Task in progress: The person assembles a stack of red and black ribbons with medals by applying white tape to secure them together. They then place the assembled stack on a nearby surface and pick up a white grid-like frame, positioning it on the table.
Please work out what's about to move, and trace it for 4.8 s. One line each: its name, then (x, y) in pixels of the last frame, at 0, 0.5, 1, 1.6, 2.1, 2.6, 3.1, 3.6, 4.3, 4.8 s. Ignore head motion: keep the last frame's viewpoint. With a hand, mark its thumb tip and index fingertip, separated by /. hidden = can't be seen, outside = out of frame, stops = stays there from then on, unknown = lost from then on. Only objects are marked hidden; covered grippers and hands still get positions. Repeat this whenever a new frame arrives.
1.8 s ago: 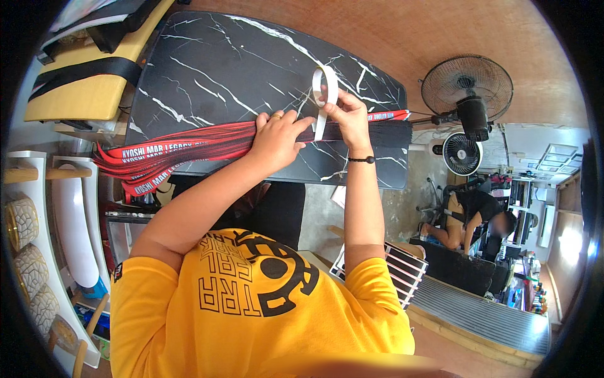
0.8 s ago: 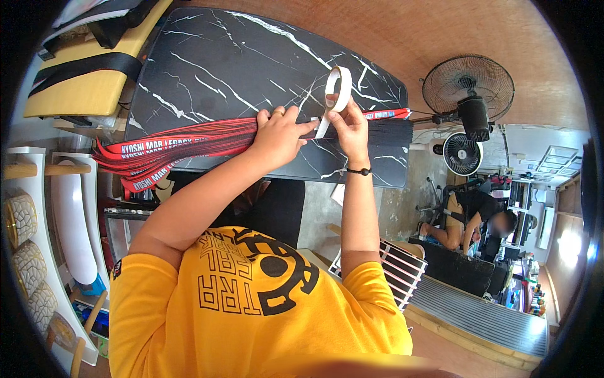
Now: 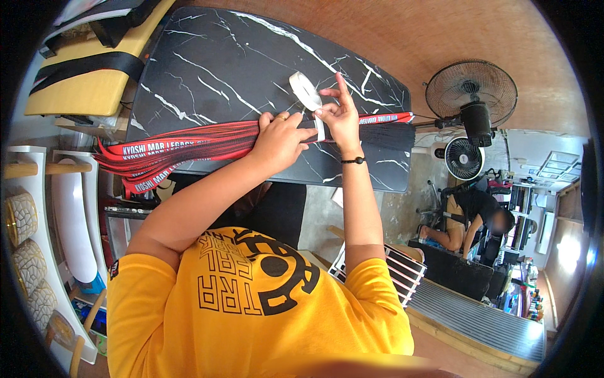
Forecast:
bundle of red and black ribbons: (249, 138) (250, 138) (251, 135) (255, 135) (253, 133) (250, 131) (247, 125) (251, 136) (254, 146) (253, 144)
roll of white tape: (306, 92) (306, 92) (315, 104) (315, 104) (315, 104) (315, 104) (315, 104) (315, 104) (315, 104) (310, 106)
left hand: (305, 148)/(313, 134) (304, 147)/(314, 124) (303, 146)/(313, 117) (302, 145)/(316, 119) (300, 144)/(307, 114) (294, 134)/(303, 123) (294, 135)/(296, 107) (291, 140)/(301, 126) (310, 145)/(305, 137) (310, 157)/(309, 126)
right hand: (316, 112)/(337, 75) (311, 114)/(325, 79) (323, 142)/(326, 110) (324, 143)/(326, 117) (323, 142)/(325, 118) (330, 138)/(331, 120) (331, 139)/(326, 110) (332, 143)/(333, 121) (333, 130)/(337, 123) (316, 100)/(323, 93)

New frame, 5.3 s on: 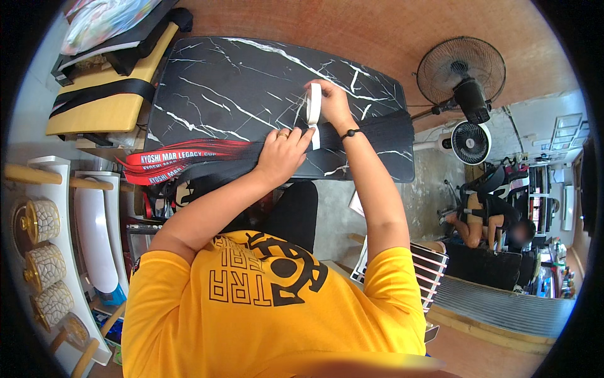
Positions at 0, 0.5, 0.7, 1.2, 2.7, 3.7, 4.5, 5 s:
bundle of red and black ribbons: (257, 153) (258, 155) (258, 156) (256, 154) (256, 155) (278, 146) stops
roll of white tape: (313, 103) (300, 112) (303, 117) stops
left hand: (302, 155)/(313, 129) (303, 153)/(314, 132) (303, 152)/(315, 132) (300, 152)/(313, 132) (195, 150)/(219, 144) (129, 133)/(109, 128) (324, 158)/(332, 131) (330, 152)/(321, 136)
right hand: (312, 90)/(306, 86) (306, 100)/(319, 101) (320, 128)/(324, 125) (326, 156)/(316, 132) (333, 152)/(325, 137) (349, 154)/(346, 137) (336, 154)/(332, 133) (340, 128)/(342, 117)

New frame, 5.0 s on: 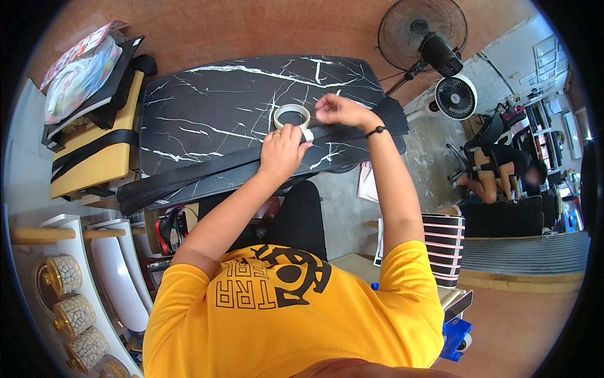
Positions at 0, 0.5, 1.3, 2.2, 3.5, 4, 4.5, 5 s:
bundle of red and black ribbons: (257, 154) (256, 154) (256, 157) (255, 157) (270, 146) (252, 151) stops
roll of white tape: (292, 117) (311, 101) (296, 101) (300, 109) (300, 109) (302, 107) (305, 102) (300, 105)
left hand: (310, 146)/(297, 134) (309, 145)/(298, 137) (307, 146)/(303, 140) (304, 146)/(301, 128) (280, 166)/(268, 126) (307, 150)/(295, 129) stops
right hand: (314, 121)/(314, 110) (309, 98)/(307, 97) (289, 92)/(287, 92) (319, 134)/(315, 122) (317, 148)/(314, 127) (297, 120)/(302, 110) (301, 119)/(299, 113) (298, 126)/(297, 117)

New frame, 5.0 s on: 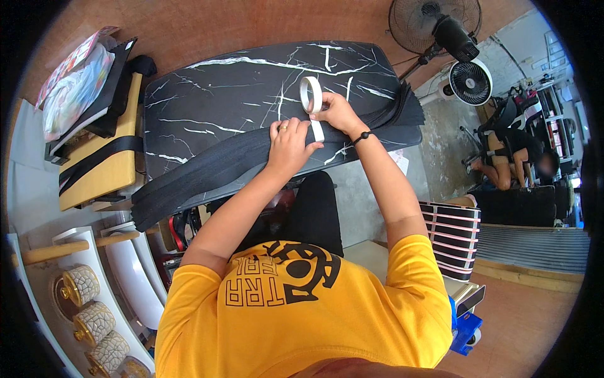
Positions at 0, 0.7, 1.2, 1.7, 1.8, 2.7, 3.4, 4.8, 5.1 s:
roll of white tape: (311, 95) (314, 93) (308, 95) (311, 94) (307, 95) (300, 111) (300, 111) (301, 101) (295, 108)
left hand: (321, 147)/(307, 125) (321, 147)/(308, 126) (320, 145)/(309, 123) (316, 146)/(312, 119) (315, 146)/(311, 120) (309, 147)/(315, 123) (299, 149)/(303, 139) (304, 146)/(303, 141) (308, 147)/(305, 142)
right hand: (310, 117)/(308, 108) (310, 115)/(311, 106) (308, 118)/(309, 108) (311, 115)/(311, 107) (310, 113)/(307, 104) (341, 140)/(335, 119) (324, 146)/(326, 134) (308, 118)/(309, 111) (307, 122)/(308, 113)

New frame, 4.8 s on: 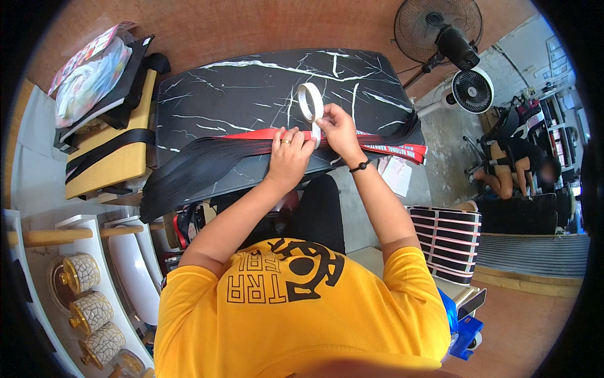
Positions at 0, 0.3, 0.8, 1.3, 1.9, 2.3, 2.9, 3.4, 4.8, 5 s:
roll of white tape: (311, 102) (306, 108) (296, 117) (299, 124) (299, 124) (299, 124) (299, 124) (329, 118) (306, 130) (306, 130)
left hand: (311, 147)/(310, 142) (315, 147)/(312, 142) (314, 155)/(308, 139) (309, 162)/(308, 138) (304, 144)/(312, 121) (303, 161)/(309, 142) (307, 166)/(309, 152) (308, 165)/(310, 150) (305, 166)/(310, 147) (302, 166)/(310, 147)
right hand: (315, 121)/(317, 114) (314, 125)/(316, 116) (314, 128)/(309, 123) (333, 161)/(324, 134) (330, 144)/(327, 125) (327, 159)/(326, 148) (323, 138)/(329, 130) (322, 127)/(319, 118) (338, 127)/(333, 109) (334, 123)/(323, 115)

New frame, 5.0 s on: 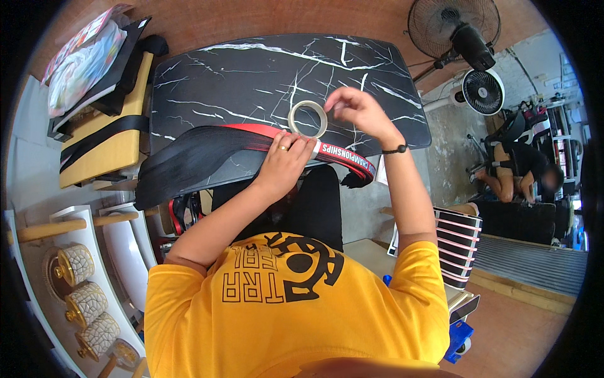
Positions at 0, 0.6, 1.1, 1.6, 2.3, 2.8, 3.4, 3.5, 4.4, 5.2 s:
bundle of red and black ribbons: (265, 138) (266, 139) (265, 139) (264, 138) (265, 137) (265, 137) (264, 137) (263, 138) (254, 139) (331, 183)
roll of white tape: (308, 119) (339, 134) (342, 135) (338, 132) (349, 99) (351, 97) (350, 98) (350, 98) (350, 98) hidden
left hand: (303, 158)/(312, 139) (302, 159)/(313, 140) (303, 159)/(312, 140) (304, 157)/(312, 136) (306, 157)/(314, 134) (307, 157)/(316, 132) (308, 156)/(313, 125) (306, 157)/(312, 127) (294, 159)/(296, 141) (401, 218)/(414, 142)
right hand: (340, 115)/(329, 105) (321, 125)/(308, 127) (321, 141)/(316, 143) (319, 138)/(316, 136) (356, 98)/(354, 95) (351, 113)/(347, 107) (333, 157)/(336, 118) (325, 166)/(328, 142) (309, 161)/(313, 148) (390, 223)/(383, 146)

